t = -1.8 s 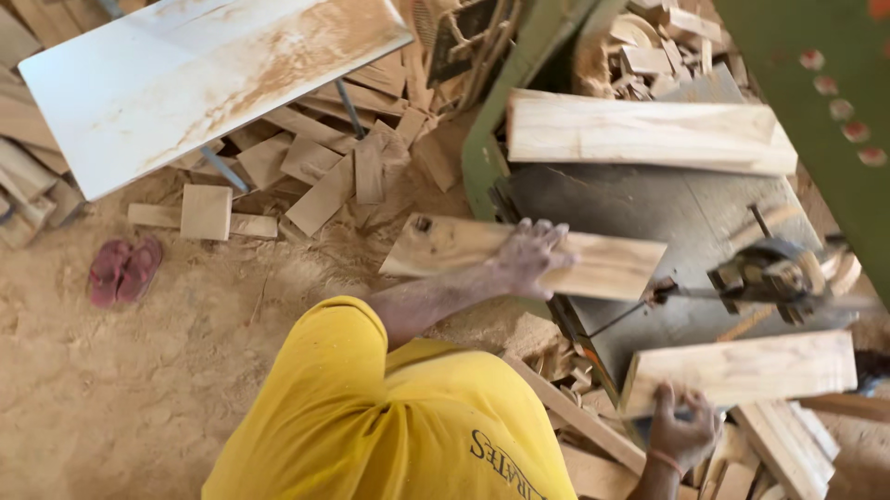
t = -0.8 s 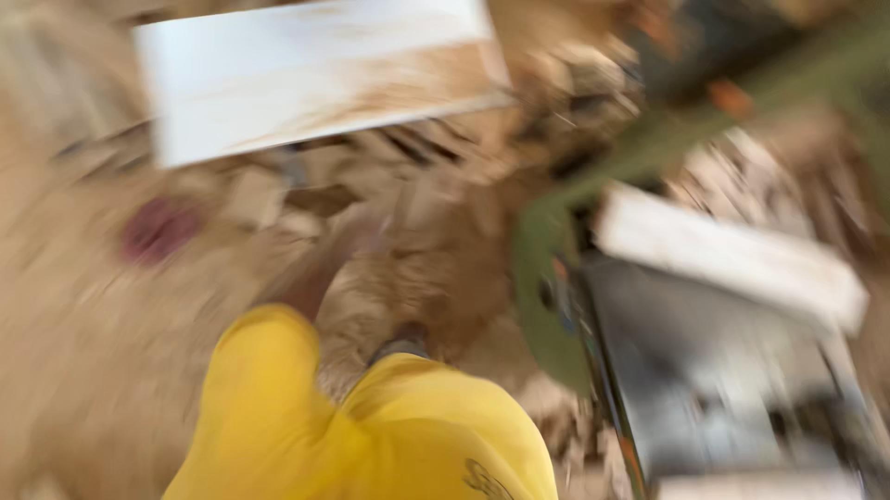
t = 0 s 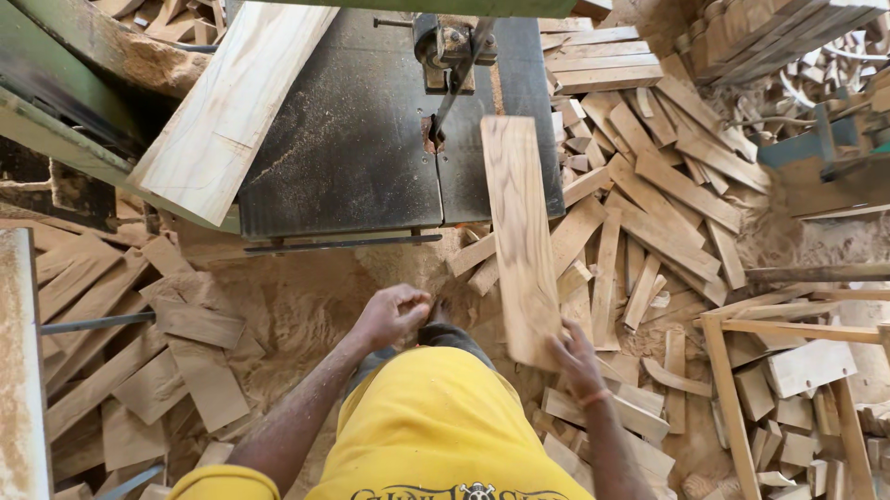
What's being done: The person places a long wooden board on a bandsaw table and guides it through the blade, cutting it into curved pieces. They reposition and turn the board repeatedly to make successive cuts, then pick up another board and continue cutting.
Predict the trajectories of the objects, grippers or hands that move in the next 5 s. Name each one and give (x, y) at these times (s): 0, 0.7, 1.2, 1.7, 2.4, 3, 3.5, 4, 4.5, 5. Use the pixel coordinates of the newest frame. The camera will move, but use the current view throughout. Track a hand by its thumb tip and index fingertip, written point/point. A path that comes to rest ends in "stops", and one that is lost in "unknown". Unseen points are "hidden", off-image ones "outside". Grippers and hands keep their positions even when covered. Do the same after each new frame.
long wooden board with dark wavy grain: (521, 242) (514, 243) (501, 244) (496, 237) (493, 237) (495, 232) (491, 224) (495, 216) (496, 207) (494, 201)
left hand: (424, 308)/(425, 296) (420, 193)/(403, 173) (443, 180)/(426, 164) (454, 182)/(432, 155) (454, 181)/(431, 157) (455, 175)/(434, 151) (453, 166)/(432, 144) (475, 200)/(446, 156) (475, 188)/(450, 155) (478, 201)/(450, 155)
right hand: (551, 336)/(553, 316) (588, 294)/(578, 284) (565, 325)/(563, 305) (547, 315)/(549, 293) (545, 317)/(546, 295) (548, 311)/(547, 291) (545, 301)/(545, 282) (543, 296)/(545, 275) (542, 285)/(546, 264) (538, 277)/(541, 257)

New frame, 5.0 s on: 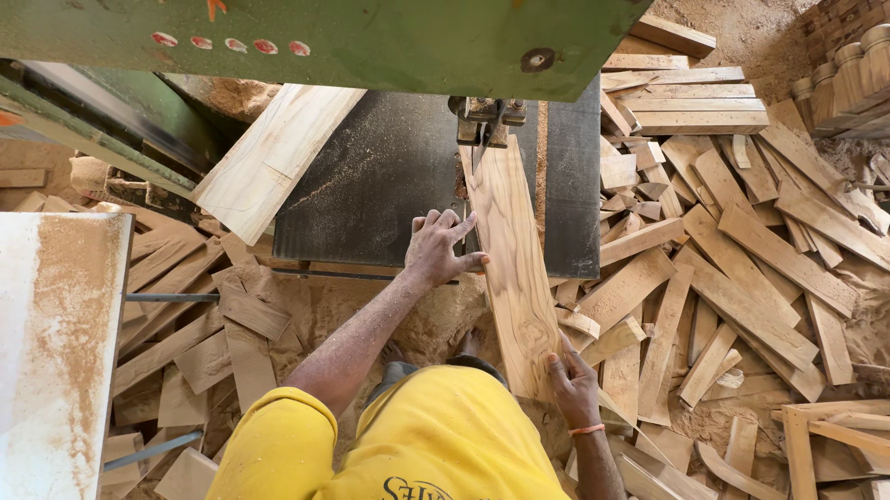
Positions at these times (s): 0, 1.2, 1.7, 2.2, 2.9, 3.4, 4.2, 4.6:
long wooden board with dark wavy grain: (512, 267) (512, 248) (510, 244) (508, 241) (504, 239) stops
left hand: (490, 268)/(471, 214) (490, 254)/(476, 217) (491, 270)/(474, 221) (487, 257)/(473, 222) (487, 268)/(468, 228) (485, 268)/(468, 230) (485, 263)/(456, 259) (485, 257)/(452, 258)
right hand: (550, 355)/(559, 332) (544, 335)/(553, 312) (539, 329)/(549, 307) (536, 320)/(544, 299) (527, 319)/(535, 295) (527, 330)/(538, 298) (529, 328)/(539, 301) (529, 322)/(540, 295)

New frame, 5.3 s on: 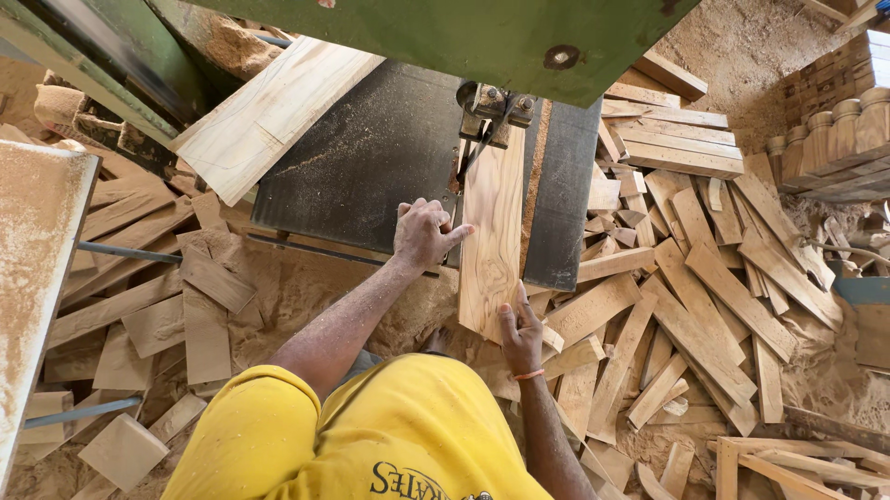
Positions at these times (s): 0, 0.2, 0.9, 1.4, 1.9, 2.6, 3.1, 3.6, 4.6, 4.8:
long wooden board with dark wavy grain: (492, 225) (492, 226) (493, 223) (490, 224) (490, 219) (490, 204) (489, 196) (487, 193) stops
left hand: (474, 234)/(443, 242) (473, 237)/(442, 241) (472, 229)/(445, 236) (470, 249)/(441, 246) (469, 232)/(444, 237) (472, 216)/(443, 226) (467, 213)/(442, 223) (463, 252)/(439, 257) (460, 253)/(446, 246) (461, 250)/(446, 242)
right hand: (504, 306)/(520, 283) (504, 311)/(521, 286) (501, 297)/(518, 273) (499, 309)/(515, 284) (496, 291)/(517, 267) (495, 276)/(516, 253) (493, 262)/(515, 242) (478, 287)/(521, 257) (469, 290)/(507, 244) (470, 287)/(508, 241)

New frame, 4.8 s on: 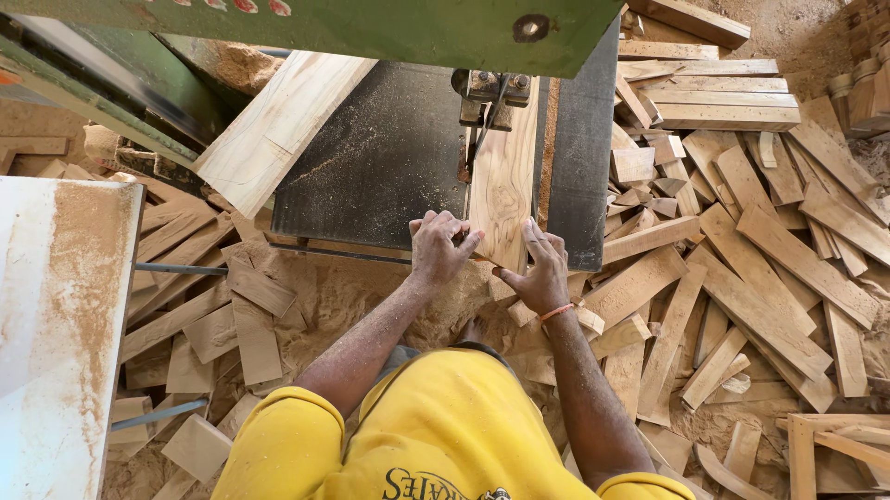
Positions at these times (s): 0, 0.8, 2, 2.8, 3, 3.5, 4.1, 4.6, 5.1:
left hand: (481, 235)/(466, 229) (482, 218)/(466, 214) (478, 220)/(467, 216) (467, 235)/(462, 222) (466, 233)/(461, 220) (465, 224)/(459, 211) (463, 217)/(459, 207) (461, 208)/(458, 196) (463, 200)/(465, 195)
right hand: (495, 273)/(530, 221) (493, 258)/(529, 207) (494, 259)/(522, 212) (490, 259)/(514, 213) (489, 258)/(516, 212) (488, 250)/(515, 205) (486, 245)/(513, 201) (484, 237)/(512, 194) (490, 228)/(517, 187)

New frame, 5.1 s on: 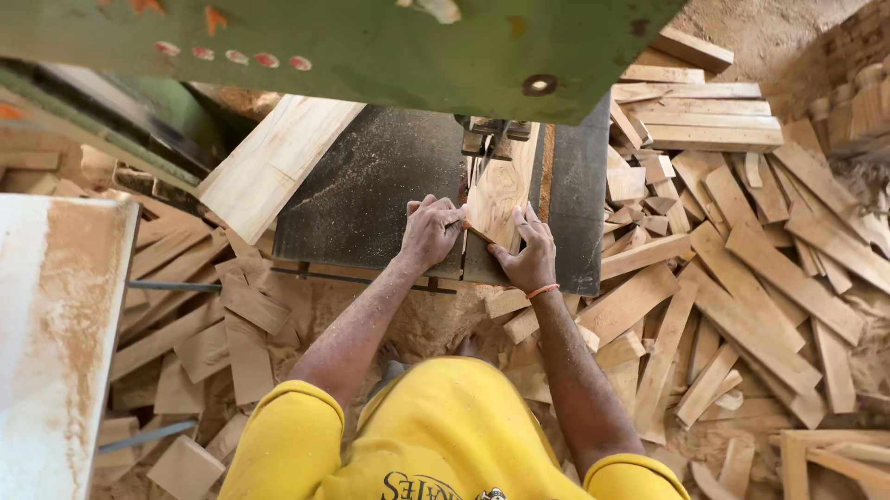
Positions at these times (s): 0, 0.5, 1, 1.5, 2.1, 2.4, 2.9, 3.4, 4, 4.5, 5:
long wooden board with dark wavy grain: (501, 181) (502, 175) (503, 169) (510, 160) (509, 145) (508, 141) (512, 142) (515, 138) (517, 131) (532, 134) (529, 172)
left hand: (465, 222)/(467, 216) (472, 209)/(470, 200) (473, 195)/(474, 187) (476, 179)/(478, 170) (475, 164)/(476, 160) (474, 149)/(473, 157) (418, 234)/(416, 232) (432, 276)/(427, 270) (450, 279)/(445, 273) (413, 298)/(410, 293) (422, 312)/(420, 306)
right hand: (492, 249)/(518, 209) (492, 237)/(520, 196) (492, 223)/(521, 182) (490, 204)/(522, 164) (492, 195)/(518, 155) (493, 188)/(518, 146) (505, 205)/(517, 178) (502, 196)/(517, 174) (496, 186)/(514, 163) (527, 183)/(551, 175) (515, 249)/(555, 226)

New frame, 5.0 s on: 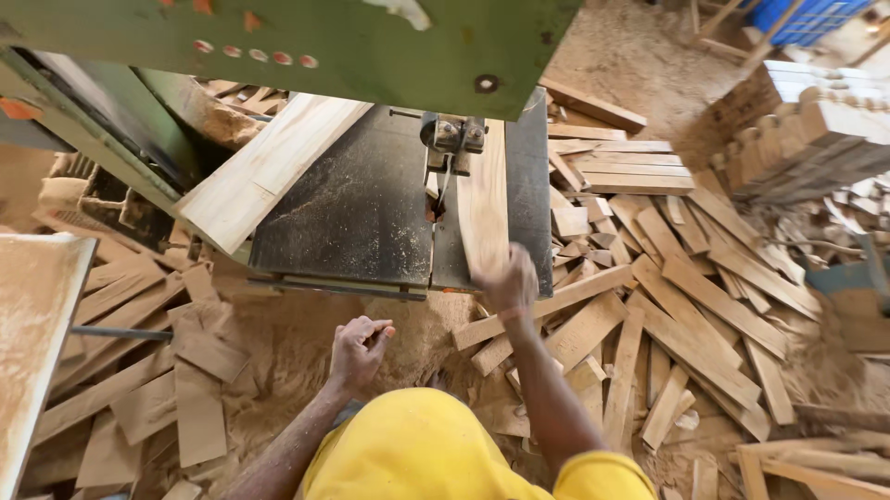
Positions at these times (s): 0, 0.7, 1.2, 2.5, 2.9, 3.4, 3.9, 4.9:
long wooden board with dark wavy grain: (483, 197) (452, 329) (396, 287) (431, 342) (425, 340) (419, 333) (416, 340) (418, 327)
left hand: (390, 327)/(388, 322) (348, 364)/(351, 358) (382, 421)/(381, 411) (418, 281)/(400, 249) (414, 274)/(399, 241) (410, 266)/(396, 236) (402, 272)/(392, 244) (403, 258)/(391, 231)
right hand: (475, 266)/(509, 244) (442, 436)/(460, 410) (402, 382)/(419, 356) (464, 453)/(474, 423) (445, 452)/(457, 422) (437, 446)/(452, 420) (441, 449)/(450, 425) (441, 438)/(454, 413)

